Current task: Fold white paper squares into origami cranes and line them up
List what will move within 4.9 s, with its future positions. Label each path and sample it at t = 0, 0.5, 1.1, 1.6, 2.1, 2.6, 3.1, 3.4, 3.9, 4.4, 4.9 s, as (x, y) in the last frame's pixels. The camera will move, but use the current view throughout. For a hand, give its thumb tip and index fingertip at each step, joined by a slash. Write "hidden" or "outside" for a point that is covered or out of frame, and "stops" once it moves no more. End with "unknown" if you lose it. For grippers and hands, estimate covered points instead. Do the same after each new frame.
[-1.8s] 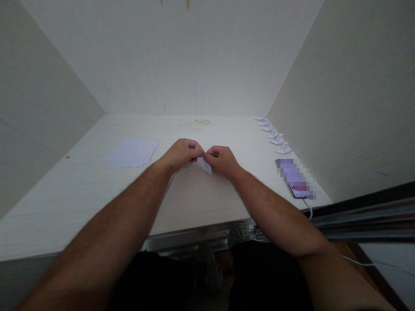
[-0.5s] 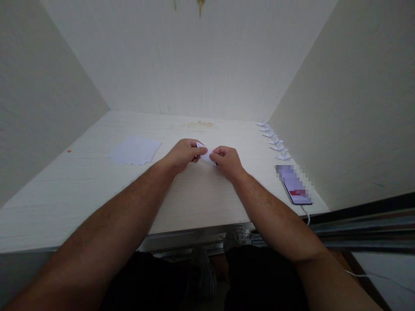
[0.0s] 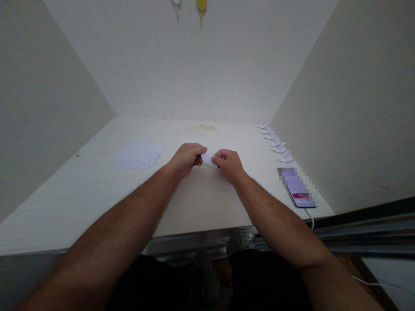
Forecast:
partly folded white paper crane: (208, 159) (206, 156) (207, 156) (206, 157) (208, 150) (209, 155) stops
left hand: (209, 151)/(205, 155) (213, 156)/(207, 156) (208, 149)/(204, 153) (209, 142)/(207, 155) (213, 152)/(206, 152) stops
right hand: (211, 159)/(215, 162) (212, 156)/(215, 162) (210, 156)/(213, 161) (212, 154)/(210, 153) (209, 153)/(212, 156) (212, 156)/(214, 160) (214, 156)/(215, 158) (214, 153)/(216, 157) (213, 154)/(213, 157) stops

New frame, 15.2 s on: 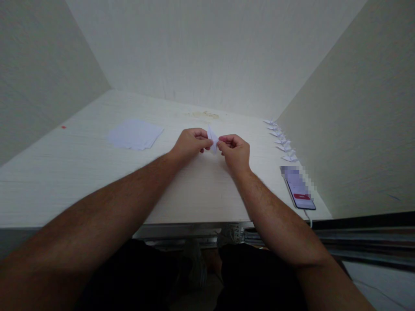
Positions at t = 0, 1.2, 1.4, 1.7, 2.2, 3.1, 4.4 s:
right hand: (218, 142)/(219, 140) (216, 145)/(211, 138) (216, 142)/(215, 142) (217, 141)/(217, 145) (216, 143)/(216, 149) (218, 147)/(209, 144) (213, 144)/(217, 147)

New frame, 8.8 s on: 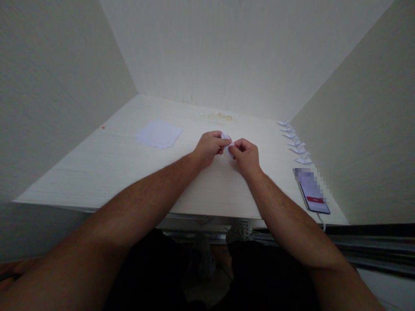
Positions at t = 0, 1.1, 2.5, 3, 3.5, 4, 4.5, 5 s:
right hand: (229, 148)/(232, 151) (230, 142)/(233, 147) (232, 144)/(232, 146) (233, 145)/(228, 146) (231, 143)/(230, 145) (232, 141)/(233, 141) stops

